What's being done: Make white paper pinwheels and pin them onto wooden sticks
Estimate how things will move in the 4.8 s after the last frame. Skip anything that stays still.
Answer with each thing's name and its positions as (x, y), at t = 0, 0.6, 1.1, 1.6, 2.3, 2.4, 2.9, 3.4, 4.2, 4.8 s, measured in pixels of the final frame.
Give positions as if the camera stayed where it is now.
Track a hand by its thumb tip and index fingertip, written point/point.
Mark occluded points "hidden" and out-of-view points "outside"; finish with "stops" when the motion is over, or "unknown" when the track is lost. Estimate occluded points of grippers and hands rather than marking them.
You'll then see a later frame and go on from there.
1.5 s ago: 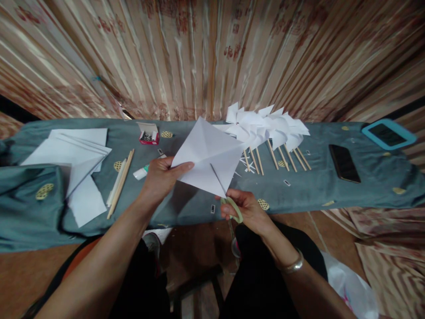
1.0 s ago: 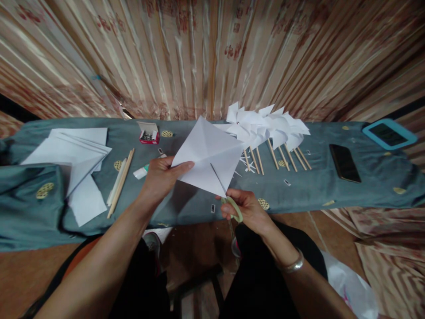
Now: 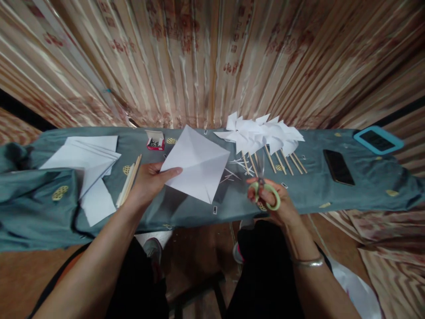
white paper square: (197, 164) (214, 196) (221, 165) (201, 161) (190, 146) stops
scissors with pale green handles: (261, 181) (245, 186) (249, 170) (231, 172) (213, 202) (213, 201) stops
left hand: (185, 169)/(180, 171) (203, 191)/(197, 190) (217, 184)/(217, 173) (210, 173)/(200, 163) (200, 161)/(191, 156) (201, 162)/(194, 159) (200, 162)/(194, 160) (201, 163)/(195, 160) (201, 162)/(195, 159) (198, 162)/(190, 156)
right hand: (256, 191)/(248, 185) (233, 193)/(235, 181) (233, 176)/(239, 167) (217, 179)/(223, 170) (203, 218)/(202, 211) (203, 216)/(202, 210) (202, 215)/(201, 209) (202, 214)/(202, 209) (202, 215)/(203, 208) (202, 214)/(204, 206)

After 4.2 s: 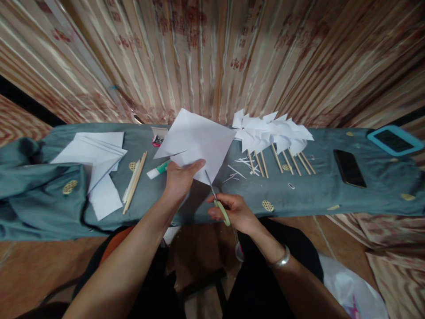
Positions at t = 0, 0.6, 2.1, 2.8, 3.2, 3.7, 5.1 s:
white paper square: (197, 145) (196, 145) (204, 153) (206, 153) (207, 153) (209, 155) (210, 156)
left hand: (206, 160)/(200, 156) (203, 160)/(196, 153) (207, 168)/(200, 158) (209, 171)/(202, 162) (209, 171)/(202, 164) (211, 172)/(204, 165) (213, 174)/(207, 169)
right hand: (206, 213)/(207, 206) (207, 212)/(208, 204) (208, 210)/(209, 201) (208, 209)/(210, 199) (209, 208)/(210, 200) (209, 207)/(211, 198) (209, 204)/(212, 199)

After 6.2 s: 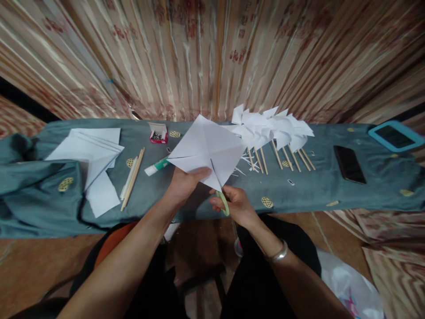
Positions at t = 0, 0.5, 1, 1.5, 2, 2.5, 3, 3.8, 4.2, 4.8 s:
white paper square: (208, 152) (195, 147) (185, 151) (205, 176) (207, 180) (209, 149) (201, 150) stops
scissors with pale green handles: (221, 190) (217, 195) (235, 182) (244, 163) (237, 166) (242, 157) (236, 157) (236, 162) (234, 164) (235, 171)
left hand: (210, 170)/(204, 164) (201, 164)/(194, 154) (190, 166)/(180, 150) (198, 189)/(196, 179) (200, 183)/(199, 181) (193, 157)/(194, 154) (188, 152)/(188, 146) (198, 154)/(196, 148) (192, 154)/(190, 147) (192, 154)/(191, 146)
right hand: (207, 201)/(211, 196) (207, 211)/(211, 203) (227, 191)/(227, 188) (236, 167)/(230, 165) (224, 179)/(226, 170) (226, 160)/(227, 159) (220, 160)/(223, 160) (220, 167)/(221, 162) (216, 169)/(219, 168) (218, 176)/(222, 178)

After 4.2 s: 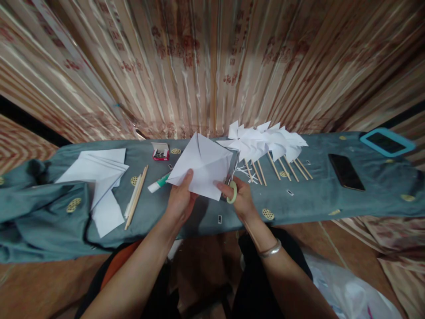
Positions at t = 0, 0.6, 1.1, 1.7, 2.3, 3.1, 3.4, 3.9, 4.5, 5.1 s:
white paper square: (203, 167) (203, 166) (199, 162) (195, 159) (195, 158) (197, 158) (197, 158) (196, 158) (196, 157) (204, 165)
scissors with pale green handles: (232, 179) (234, 185) (230, 189) (224, 207) (222, 213) (222, 212) (221, 212) (221, 211) stops
left hand: (193, 171)/(191, 164) (193, 171)/(192, 163) (189, 167)/(189, 159) (185, 165)/(183, 156) (185, 165)/(182, 154) (188, 165)/(184, 155) (187, 165)/(184, 156) (187, 165)/(183, 155) (188, 165)/(186, 157) (194, 170)/(194, 163)
right hand: (216, 184)/(219, 183) (218, 191)/(222, 193) (221, 192)/(220, 195) (219, 217)/(212, 214) (215, 225)/(209, 220) (215, 224)/(210, 220) (215, 223)/(210, 219) (213, 224)/(211, 218) (213, 224)/(212, 217) (214, 220)/(212, 216)

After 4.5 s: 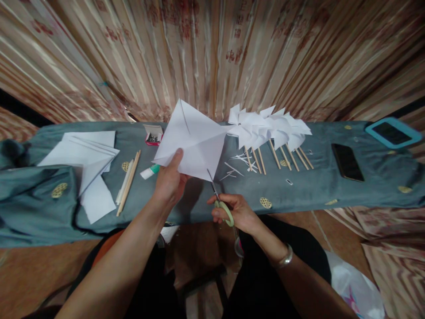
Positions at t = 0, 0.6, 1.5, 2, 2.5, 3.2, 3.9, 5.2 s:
white paper square: (192, 141) (201, 151) (201, 151) (201, 151) (206, 155) stops
left hand: (182, 150)/(180, 141) (189, 155)/(189, 148) (190, 156)/(189, 148) (189, 155)/(189, 148) (194, 159)/(195, 152) (197, 159)/(195, 154) stops

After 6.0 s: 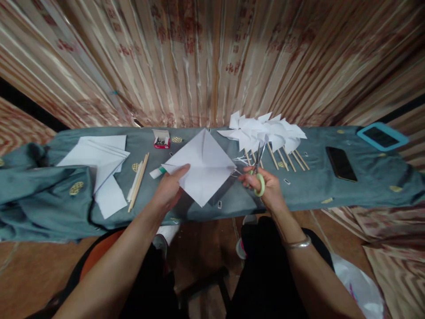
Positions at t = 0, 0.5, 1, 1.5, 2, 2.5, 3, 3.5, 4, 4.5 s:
white paper square: (203, 167) (209, 192) (213, 163) (206, 158) (191, 145) (195, 148) (197, 149) (196, 149) (195, 148) (199, 151)
scissors with pale green handles: (256, 171) (241, 182) (245, 167) (236, 179) (219, 198) (219, 197) stops
left hand: (192, 166)/(191, 161) (200, 183)/(200, 182) (219, 183)/(216, 175) (210, 168)/(199, 156) (195, 154)/(185, 145) (200, 158)/(188, 149) (202, 159)/(191, 149) (200, 159)/(187, 146) (199, 158)/(189, 149) (203, 162)/(193, 153)
right hand: (242, 178)/(243, 173) (229, 195)/(230, 182) (228, 173)/(234, 166) (221, 187)/(225, 179) (211, 209)/(210, 208) (210, 207)/(210, 206) stops

